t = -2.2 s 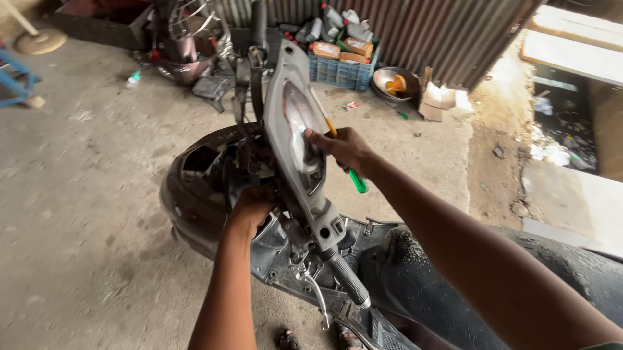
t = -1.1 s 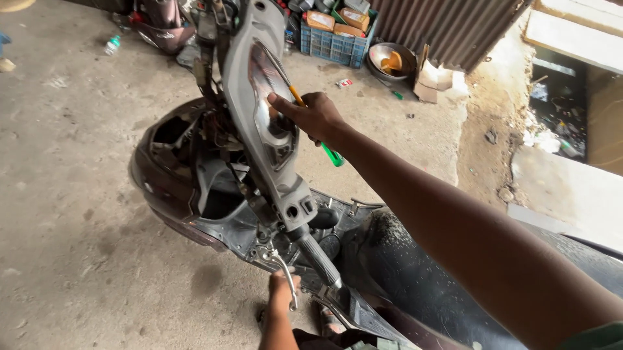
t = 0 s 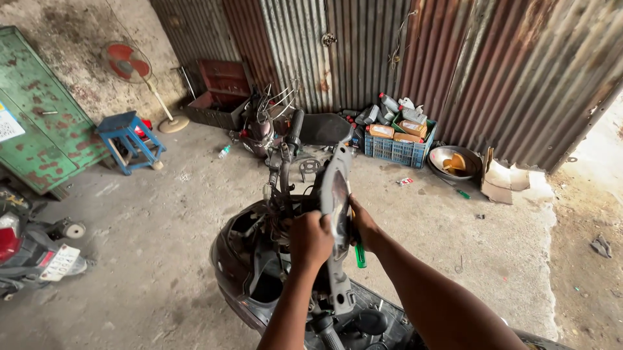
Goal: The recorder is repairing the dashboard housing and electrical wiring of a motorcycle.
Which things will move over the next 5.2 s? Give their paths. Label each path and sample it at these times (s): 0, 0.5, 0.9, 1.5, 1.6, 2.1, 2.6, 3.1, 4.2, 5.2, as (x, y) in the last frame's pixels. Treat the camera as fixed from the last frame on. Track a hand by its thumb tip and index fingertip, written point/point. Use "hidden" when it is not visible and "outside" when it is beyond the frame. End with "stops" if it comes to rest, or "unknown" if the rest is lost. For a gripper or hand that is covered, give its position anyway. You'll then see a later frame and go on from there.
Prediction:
green and yellow screwdriver: (356, 233) (394, 271) (402, 241) (352, 208) (342, 216) (340, 237) (359, 223) (441, 226) (396, 330) (397, 333)
grey and black dashboard housing: (336, 219) (358, 236) (360, 245) (358, 279) stops
orange wiring harness with connectors: hidden (307, 234) (307, 234) (318, 247) (320, 246) (317, 251) (319, 249) stops
left hand: (327, 215)/(327, 231) (382, 248)/(383, 256) (383, 270)/(373, 266) (311, 223)/(308, 211) (315, 233)/(312, 228) (319, 246)/(314, 240) (318, 242)/(313, 234) (315, 235)/(313, 229) (318, 221)/(310, 221) (317, 222)/(310, 223)
right hand: (352, 194)/(341, 225) (381, 217)/(362, 235) (392, 233)/(389, 252) (344, 212)/(337, 207) (336, 221)/(328, 218) (329, 241)/(326, 240) (350, 232)/(345, 233) (426, 217)/(420, 211) (392, 332)/(391, 324) (394, 335)/(392, 328)

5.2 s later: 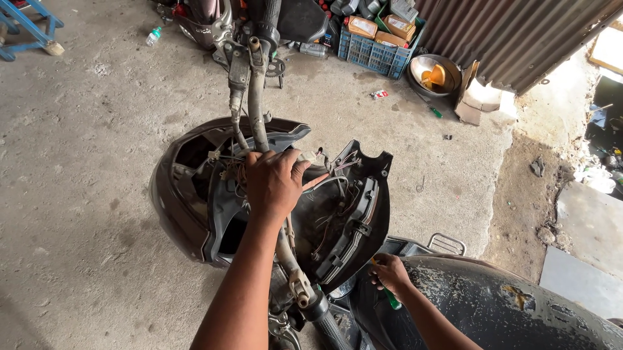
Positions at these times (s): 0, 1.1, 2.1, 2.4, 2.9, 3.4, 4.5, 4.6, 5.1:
green and yellow screwdriver: (375, 264) (375, 263) (375, 264) (373, 263) (416, 225) (353, 186) (351, 189) stops
orange wiring harness with connectors: (306, 186) (307, 185) (306, 186) (307, 186) (310, 186) (315, 167) (311, 171) (312, 175) (310, 184)
left hand: (309, 159)/(298, 158) (310, 158)/(299, 157) (309, 158)/(299, 156) (309, 160)/(299, 157) (313, 157)/(302, 155) (310, 150)/(301, 145) (307, 151)/(299, 151) (308, 151)/(300, 152) (313, 154)/(300, 156)
right hand: (372, 267)/(370, 258) (372, 268)/(371, 258) (371, 268)/(370, 260) (373, 268)/(370, 258) (402, 219)/(400, 233) (337, 215)/(345, 160) (334, 207)/(334, 175) (335, 207)/(335, 178) (337, 215)/(345, 189)

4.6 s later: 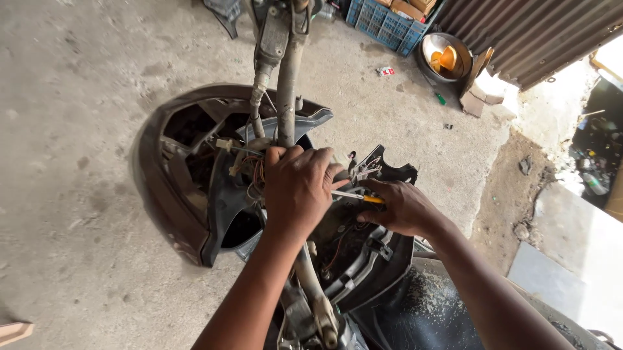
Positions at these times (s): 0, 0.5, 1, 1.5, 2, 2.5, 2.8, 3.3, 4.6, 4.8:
green and yellow screwdriver: (374, 199) (372, 201) (392, 196) (431, 188) (426, 174) (450, 174) (406, 157) (371, 170) (376, 175) (377, 178)
grey and black dashboard housing: (370, 236) (373, 240) (366, 239) (388, 213) (395, 202) (407, 212) (391, 256) stops
orange wiring harness with connectors: (338, 184) (332, 192) (299, 177) (299, 177) (299, 177) (299, 177) (299, 177) (326, 181) (327, 189) (330, 187)
left hand: (342, 160)/(330, 159) (346, 163)/(328, 162) (372, 207)/(363, 208) (378, 255)/(366, 230) (377, 286)/(380, 218) (364, 285)/(376, 221) (366, 227)/(370, 229) (342, 168)/(318, 146) (329, 151)/(327, 158) (326, 151)/(327, 153)
right hand: (357, 219)/(356, 181) (358, 228)/(367, 196) (386, 203)/(397, 187) (417, 182)/(411, 198) (412, 170)/(407, 186) (448, 162)/(430, 182) (401, 157)/(394, 147) (362, 178)/(358, 171) (350, 188)/(345, 193) (352, 185)/(353, 202)

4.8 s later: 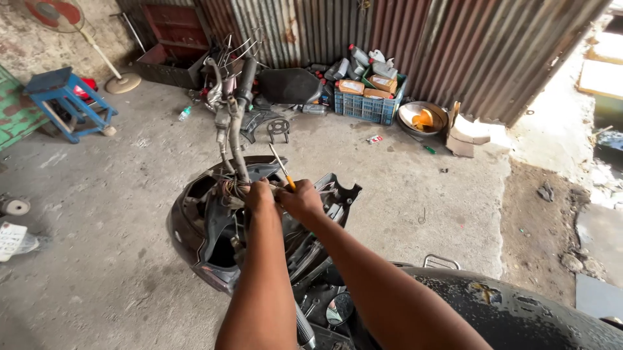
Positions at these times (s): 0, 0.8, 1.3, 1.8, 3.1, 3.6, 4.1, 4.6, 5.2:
green and yellow screwdriver: (293, 185) (299, 184) (271, 206) (271, 203) (309, 190) (366, 176) (363, 147) (353, 153) (371, 189)
orange wiring harness with connectors: (276, 202) (260, 205) (253, 204) (257, 201) (259, 206) (260, 201) stops
left hand: (264, 177)/(268, 180) (226, 182)/(230, 198) (251, 215)/(249, 209) (256, 210)/(258, 205) (251, 204)/(254, 200) (224, 191)/(229, 201) (193, 185)/(211, 200) (156, 193)/(187, 198) (224, 240)/(230, 239)
right hand: (276, 190)/(283, 203) (286, 199)/(293, 195) (263, 216)/(269, 211) (258, 210)/(271, 208) (285, 193)/(289, 204) (342, 170)/(343, 179) (352, 140)/(351, 146) (346, 160)/(340, 159) (352, 186)/(360, 193)

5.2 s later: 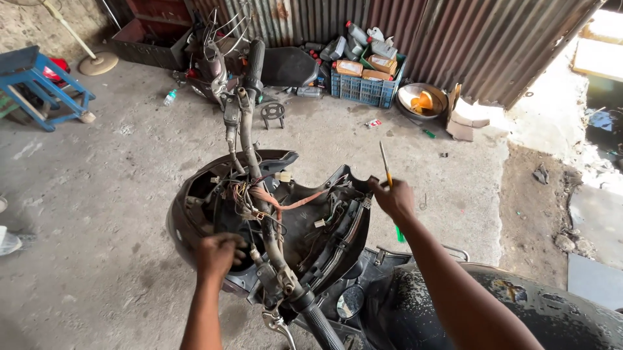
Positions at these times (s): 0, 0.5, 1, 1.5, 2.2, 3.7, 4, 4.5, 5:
green and yellow screwdriver: (390, 185) (365, 174) (359, 171) (361, 172) (371, 184) (373, 190) stops
left hand: (235, 242)/(242, 241) (282, 267)/(283, 268) (281, 286)/(283, 285) (271, 318)/(275, 314) (278, 302)/(284, 295) (319, 214)/(319, 206) (310, 200)/(309, 194) (320, 190)/(311, 192) (308, 214)/(308, 208)
right hand: (371, 182)/(379, 188) (352, 178)/(359, 182) (347, 179)/(357, 176) (348, 177)/(356, 177) (356, 189)/(358, 195) (359, 194)/(361, 198) stops

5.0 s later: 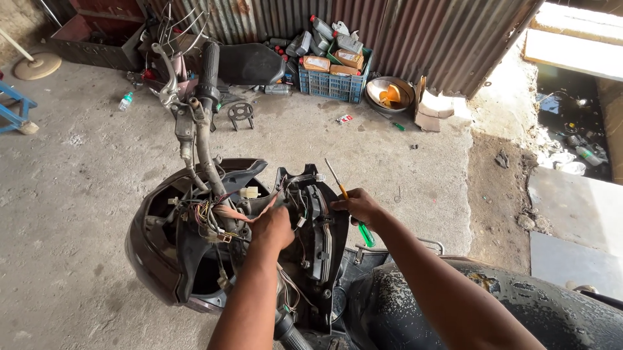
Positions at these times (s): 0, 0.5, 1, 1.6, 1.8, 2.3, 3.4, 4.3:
left hand: (282, 229)/(282, 223) (312, 224)/(303, 217) (286, 215)/(281, 215) (298, 228)/(292, 218) (298, 224)/(289, 216) (301, 227)/(299, 215) (286, 225)/(286, 215) (287, 219)/(292, 214)
right hand: (331, 205)/(335, 209) (331, 204)/(342, 200) (329, 205)/(341, 202) (329, 205)/(342, 199) (329, 203)/(341, 200) stops

